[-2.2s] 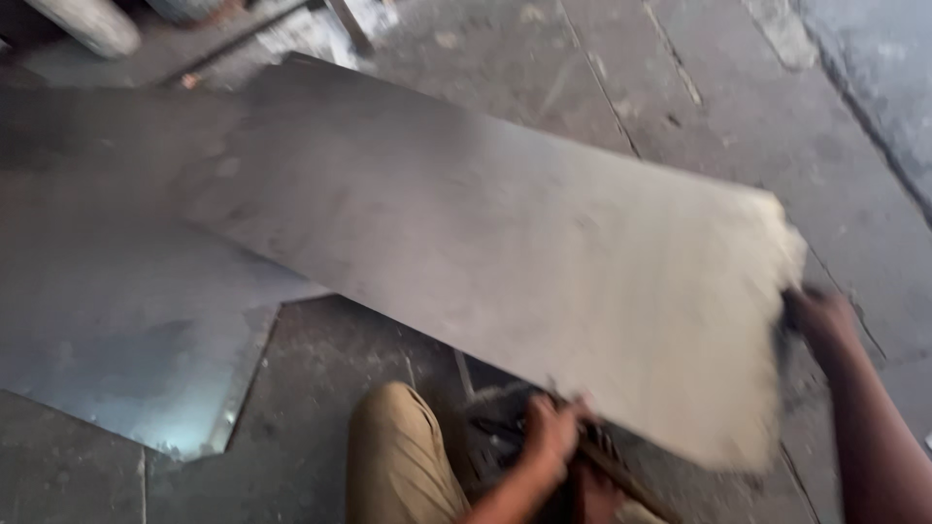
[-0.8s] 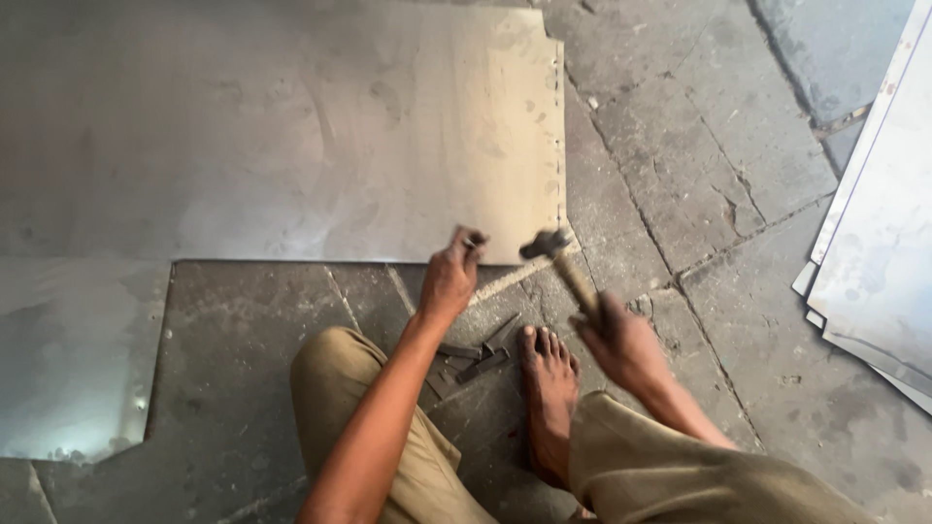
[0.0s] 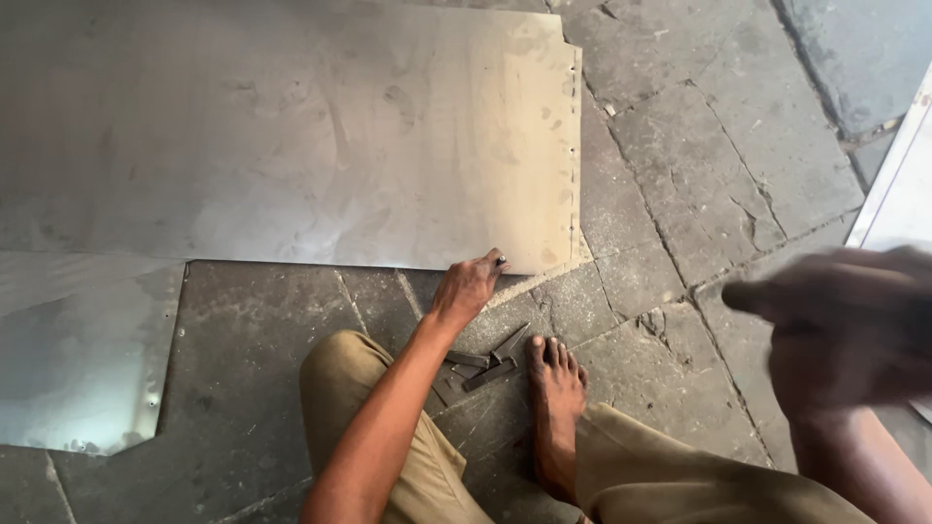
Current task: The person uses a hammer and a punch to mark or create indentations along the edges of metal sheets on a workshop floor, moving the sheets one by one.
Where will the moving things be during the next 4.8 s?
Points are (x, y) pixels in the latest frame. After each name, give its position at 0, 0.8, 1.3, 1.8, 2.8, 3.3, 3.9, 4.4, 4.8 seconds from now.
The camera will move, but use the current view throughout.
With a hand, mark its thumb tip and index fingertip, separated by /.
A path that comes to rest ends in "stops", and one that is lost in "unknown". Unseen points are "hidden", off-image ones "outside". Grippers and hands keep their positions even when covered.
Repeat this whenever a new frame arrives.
notched metal sheet: (284, 131) (294, 130) (380, 145) (412, 156) (396, 147) (396, 147) (383, 136) (466, 129) (476, 142)
ball-peen hammer: (845, 298) (540, 379) (540, 379) (540, 379) (585, 283) (594, 267) (544, 364) stops
thin metal punch: (499, 261) (361, 294) (461, 282) (486, 285) (515, 265) (528, 255) (384, 296) (445, 279) (446, 283)
left hand: (505, 267)/(499, 255) (353, 285)/(366, 279) (463, 265)/(475, 277) (486, 273)/(493, 280) (540, 259)/(527, 248) (535, 256)/(522, 253) (373, 283)/(382, 275) (445, 266)/(454, 276) (452, 271)/(460, 281)
right hand: (763, 306)/(761, 291) (551, 251)/(546, 263) (685, 247)/(679, 257) (675, 263)/(670, 276) (634, 300)/(638, 281) (639, 295)/(641, 278) (574, 263)/(557, 270) (696, 268)/(683, 276) (685, 289)/(666, 297)

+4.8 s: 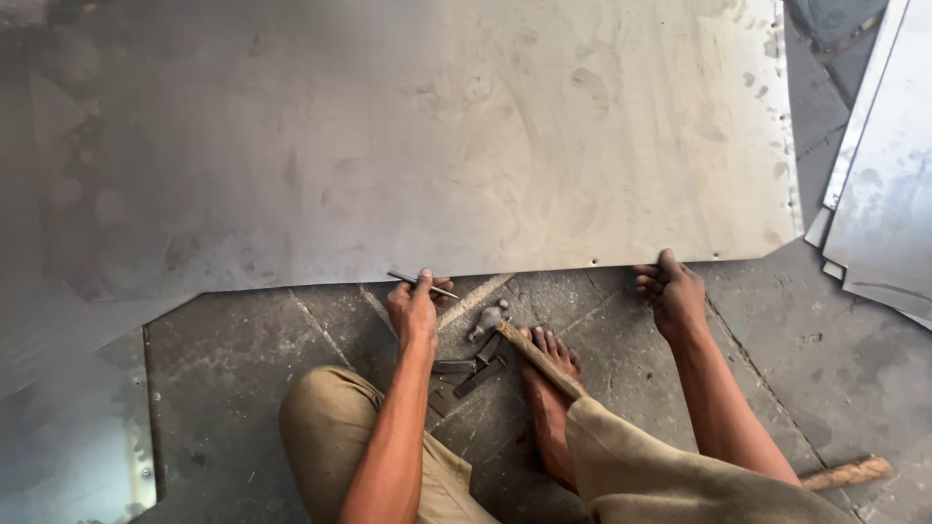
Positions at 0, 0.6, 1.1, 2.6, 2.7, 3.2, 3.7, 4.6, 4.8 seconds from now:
notched metal sheet: (422, 131) (421, 127) (421, 127) (448, 143) (457, 143) (527, 115) (517, 126) stops
ball-peen hammer: (532, 354) (532, 328) (837, 328) (540, 357) (540, 357) (540, 357) (519, 347) (866, 326) (541, 272)
thin metal punch: (422, 284) (416, 267) (464, 246) (305, 300) (307, 309) (413, 277) (413, 287) (468, 248) (467, 247)
left hand: (426, 271)/(436, 278) (434, 264)/(437, 269) (472, 250)/(467, 248) (294, 286)/(308, 292) (299, 290)/(314, 293) (413, 263)/(424, 274) (417, 271)/(428, 276) (474, 255)/(469, 253) (471, 251)/(467, 249)
right hand: (670, 244)/(652, 255) (545, 361)/(550, 343) (694, 293)/(698, 281) (590, 252)/(588, 273) (608, 255)/(601, 275) (682, 237)/(673, 249) (537, 372)/(554, 342) (710, 297)/(718, 287) (588, 299)/(597, 291)

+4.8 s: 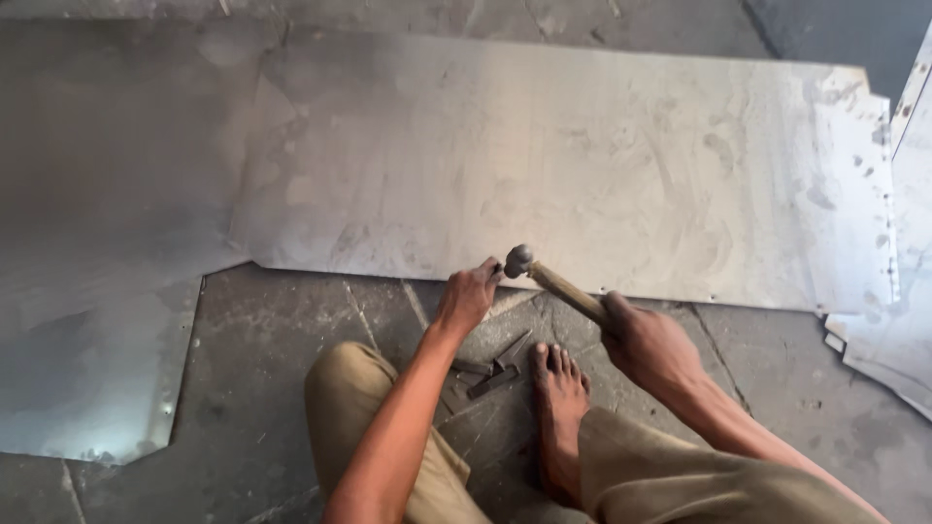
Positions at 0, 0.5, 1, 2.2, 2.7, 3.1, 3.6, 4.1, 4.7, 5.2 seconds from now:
notched metal sheet: (568, 167) (568, 167) (582, 169) (679, 139) (647, 147) (630, 140) (636, 145) (679, 145) (679, 156) (687, 157)
ball-peen hammer: (568, 293) (560, 322) (543, 371) (545, 372) (508, 282) (494, 278) (486, 256) (646, 303) (632, 306) (846, 299)
thin metal punch: (498, 268) (499, 274) (377, 297) (439, 257) (421, 243) (407, 246) (400, 255) (444, 264) (446, 283) (500, 276)
left hand: (502, 271)/(497, 271) (503, 275)/(498, 272) (365, 288)/(379, 281) (449, 253)/(446, 273) (435, 242)/(418, 264) (420, 237)/(412, 261) (409, 250)/(427, 268) (449, 252)/(458, 264) (460, 281)/(461, 297) (505, 279)/(500, 282)
right hand: (607, 326)/(615, 320) (585, 354)/(592, 344) (566, 290)/(547, 291) (561, 407)/(570, 375) (537, 309)/(509, 283) (518, 304)/(496, 275) (512, 280)/(497, 250) (615, 298)/(617, 291) (612, 344)/(629, 347) (813, 330)/(819, 324)

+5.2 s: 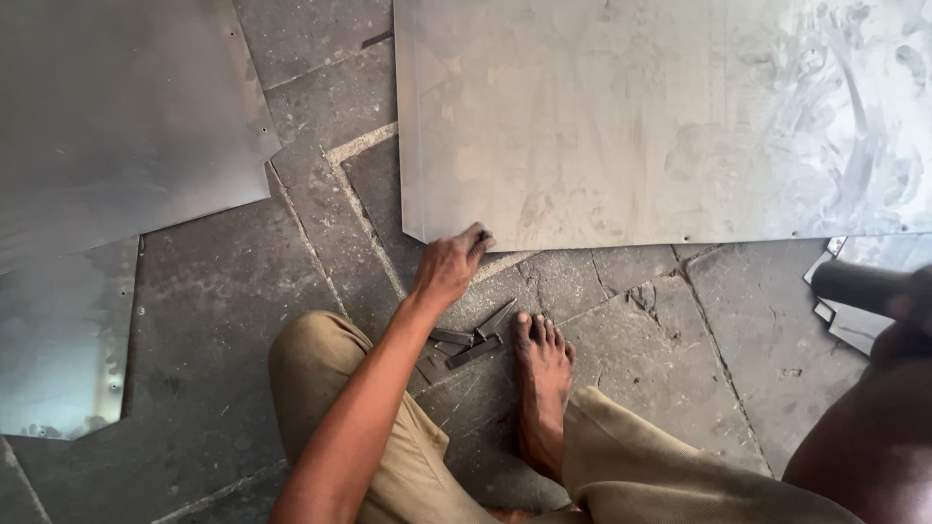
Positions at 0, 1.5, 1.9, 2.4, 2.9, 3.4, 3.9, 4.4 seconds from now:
notched metal sheet: (706, 109) (654, 127) (639, 133) (668, 125) stops
ball-peen hammer: (874, 288) (518, 354) (518, 354) (534, 334) (647, 240) (807, 305) (536, 346) (536, 346)
thin metal punch: (482, 236) (359, 231) (425, 267) (479, 229) (486, 231) (485, 233) (475, 245) (294, 159)
left hand: (488, 240)/(482, 242) (374, 232)/(372, 241) (432, 265)/(438, 275) (485, 234)/(480, 233) (491, 233)/(485, 227) (490, 238)/(484, 232) (481, 234)/(477, 231) (316, 147)/(291, 170)
right hand: (826, 316)/(832, 310) (584, 257)/(575, 258) (576, 253)/(568, 256) (541, 362)/(553, 349) (621, 287)/(632, 275) (635, 294)/(634, 295) (597, 291)/(582, 300) (660, 253)/(651, 257)

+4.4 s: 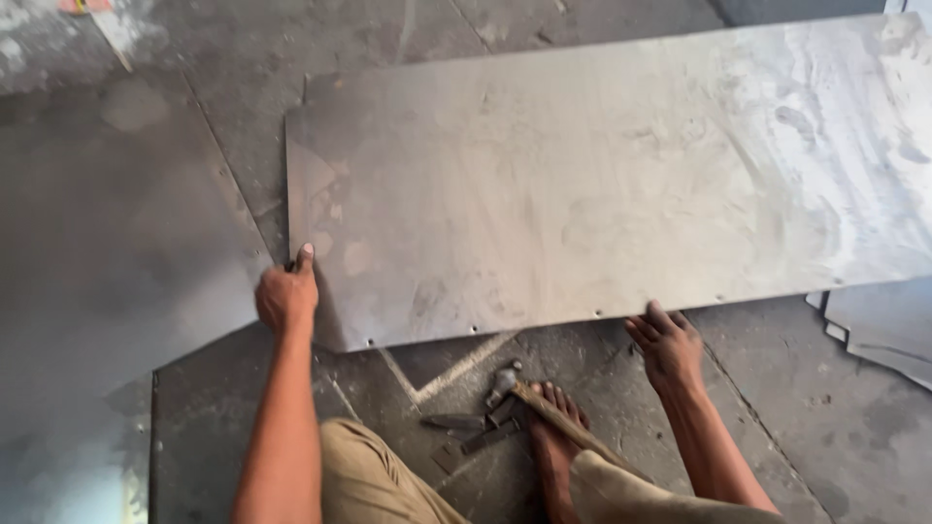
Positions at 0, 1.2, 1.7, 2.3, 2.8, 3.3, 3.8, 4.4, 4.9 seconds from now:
notched metal sheet: (626, 182) (464, 174) (467, 159) (467, 159) (467, 159) (470, 151) (499, 178) (567, 152) (562, 134)
ball-peen hammer: (550, 415) (541, 404) (564, 383) (822, 370) (849, 399) (550, 401) (552, 407) (538, 279) (459, 288)
thin metal punch: (291, 266) (433, 316) (425, 299) (479, 306) (483, 312) (373, 313) (427, 315) (455, 310) (449, 307)
left hand: (310, 252)/(290, 276) (450, 307)/(448, 330) (449, 299)/(442, 301) (484, 310)/(480, 309) (489, 317)/(482, 307) (378, 294)/(396, 299) (428, 300)/(433, 307) (465, 311)/(452, 337) (472, 309)/(453, 332)
right hand: (657, 297)/(650, 301) (549, 438)/(567, 404) (566, 426)/(578, 410) (652, 353)/(663, 343) (676, 360)/(692, 336) (565, 438)/(575, 403) (568, 439)/(579, 406) (551, 330)/(563, 301) (480, 306)/(494, 293)

